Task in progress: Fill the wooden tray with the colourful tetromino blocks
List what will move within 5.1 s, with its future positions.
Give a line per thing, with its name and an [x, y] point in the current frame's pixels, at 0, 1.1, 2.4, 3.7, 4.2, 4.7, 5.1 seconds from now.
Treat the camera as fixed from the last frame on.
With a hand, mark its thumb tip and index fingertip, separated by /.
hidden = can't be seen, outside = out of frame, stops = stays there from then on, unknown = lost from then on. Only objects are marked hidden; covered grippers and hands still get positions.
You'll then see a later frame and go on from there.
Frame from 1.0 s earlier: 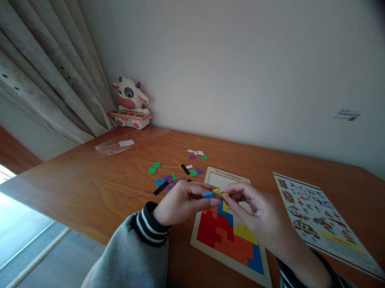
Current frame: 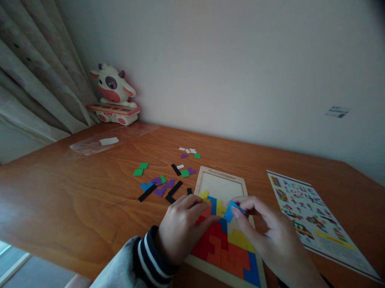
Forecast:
small yellow block: hidden [207, 202] [240, 203] [239, 210] [238, 213] stops
chunky blue block: [233, 210] [227, 221] stops
left hand: [216, 215]/[213, 209] [204, 215]/[213, 211] [217, 225]/[221, 219] [217, 230]/[218, 230] [217, 230]/[218, 230] [215, 228]/[217, 226] [173, 193]/[177, 183]
right hand: [236, 211]/[240, 221] [229, 219]/[227, 214] [244, 209]/[242, 206] [239, 211]/[234, 208] [244, 212]/[231, 209] [251, 220]/[231, 207] [251, 219]/[232, 208]

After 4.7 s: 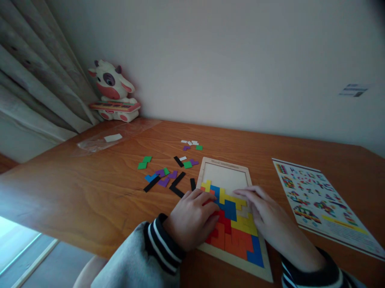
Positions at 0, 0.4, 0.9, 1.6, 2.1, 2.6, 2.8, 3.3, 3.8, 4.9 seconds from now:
small purple L block: [194, 162] [194, 162] [194, 162] [194, 162] [194, 162] [194, 162] [193, 161] [209, 163] [236, 173] [252, 164]
black L block: [176, 185] [176, 185] [176, 185] [187, 181] [183, 184] [178, 186] stops
left hand: [217, 214]/[219, 213] [176, 184]/[179, 175] [177, 184]/[181, 176] [189, 193]/[190, 181] [189, 191]/[188, 178] [191, 168]/[190, 155] [195, 164]/[194, 155] [215, 165]/[210, 163] [229, 178]/[225, 174] [209, 167]/[212, 165]
right hand: [254, 206]/[233, 195] [253, 205]/[234, 196] [251, 201]/[237, 195] [266, 200]/[252, 194] [264, 200]/[251, 195] [259, 183]/[252, 182] [254, 171]/[250, 171] [248, 168]/[244, 168] [238, 177]/[236, 180] [252, 167]/[248, 163]

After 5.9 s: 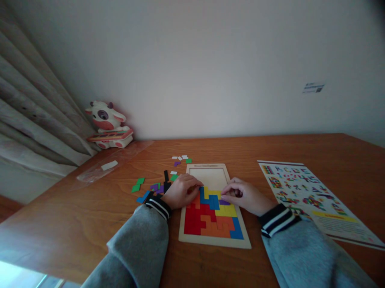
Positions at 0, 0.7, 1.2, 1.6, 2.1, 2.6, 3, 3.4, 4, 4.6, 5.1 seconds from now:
blue L block: [143, 198] [143, 198] [143, 198] [143, 198] [142, 200] [135, 200] [141, 193] [171, 191] [228, 188] [225, 191] [224, 196]
left hand: [197, 189]/[203, 188] [197, 189]/[203, 189] [198, 189]/[203, 187] [184, 180]/[188, 175] [142, 206]/[147, 194] [139, 202]/[140, 195] [136, 196]/[143, 188] [215, 191]/[216, 179] [201, 184]/[204, 180] [199, 183]/[205, 181] [191, 180]/[195, 175]
right hand: [222, 197]/[222, 195] [224, 186]/[222, 191] [226, 184]/[224, 186] [230, 181]/[228, 183] [233, 181]/[230, 183] [237, 181]/[233, 184] [237, 181]/[233, 183] [225, 193]/[220, 186] [233, 183]/[229, 182] [230, 186]/[225, 189] [227, 172]/[230, 176]

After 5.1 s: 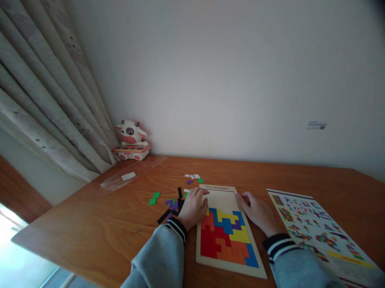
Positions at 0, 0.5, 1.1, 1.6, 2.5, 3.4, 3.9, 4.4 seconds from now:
green square block: [186, 195] [186, 195] [193, 199] [198, 193] hidden [230, 201] [231, 203] [229, 205]
left hand: [205, 199]/[209, 195] [191, 201]/[193, 196] [196, 202]/[196, 197] [197, 195]/[201, 192] [217, 217]/[222, 217] [203, 192]/[207, 187] [202, 192]/[203, 187] [198, 193]/[203, 186]
right hand: [239, 196]/[241, 200] [240, 200]/[239, 200] [240, 200]/[239, 200] [240, 200]/[237, 195] [223, 212]/[219, 208] [233, 200]/[231, 196] [234, 201]/[232, 199] [232, 202]/[231, 201]

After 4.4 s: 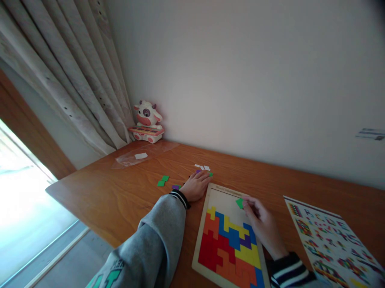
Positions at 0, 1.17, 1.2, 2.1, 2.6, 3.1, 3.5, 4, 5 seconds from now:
green square block: [240, 203] [241, 204] [241, 204] [240, 204] [238, 203] [237, 213] [235, 215] [238, 208] [248, 220]
green square block: [211, 174] [198, 181] [197, 180] [170, 173] [170, 175] [226, 200] [225, 200] [215, 183] [217, 187]
left hand: [206, 185]/[213, 179] [199, 178]/[201, 176] [198, 176]/[200, 175] [173, 180]/[169, 177] [173, 178]/[173, 174] [230, 200]/[231, 197] [226, 198]/[226, 196] [215, 184]/[211, 180] [219, 188]/[217, 186]
right hand: [244, 202]/[242, 200] [244, 203]/[242, 200] [244, 203]/[242, 200] [243, 204]/[241, 202] [243, 204]/[240, 199] [239, 211]/[235, 210] [236, 214]/[234, 213] [239, 207]/[237, 202] [248, 214]/[244, 209]

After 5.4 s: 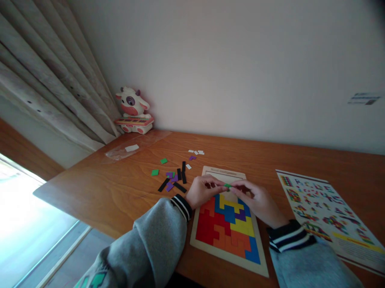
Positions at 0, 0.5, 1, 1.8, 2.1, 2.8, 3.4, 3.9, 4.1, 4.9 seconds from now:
green square block: [227, 186] [239, 188] [239, 188] [239, 188] [239, 188] [239, 188] [239, 188] [239, 188] [239, 188] hidden
green square block: [164, 161] [164, 161] [164, 161] [164, 161] [164, 161] [162, 167] [160, 173] [211, 172] [234, 178] [237, 180]
green square block: [155, 172] [155, 172] [155, 172] hidden hidden hidden hidden [211, 175] [230, 183] [219, 183]
left hand: [228, 189]/[225, 188] [223, 183]/[223, 183] [222, 183]/[223, 183] [168, 160]/[166, 155] [168, 161]/[166, 157] [159, 171]/[158, 173] [162, 173]/[165, 172] [210, 174]/[211, 171] [232, 182]/[231, 180] [225, 177]/[224, 178]
right hand: [232, 189]/[230, 187] [242, 184]/[238, 185] [238, 186]/[238, 183] [240, 184]/[238, 183] [240, 184]/[238, 183] [240, 185]/[238, 184] [241, 183]/[238, 183] [244, 179]/[241, 176] [236, 184]/[233, 179] [238, 187]/[236, 182]

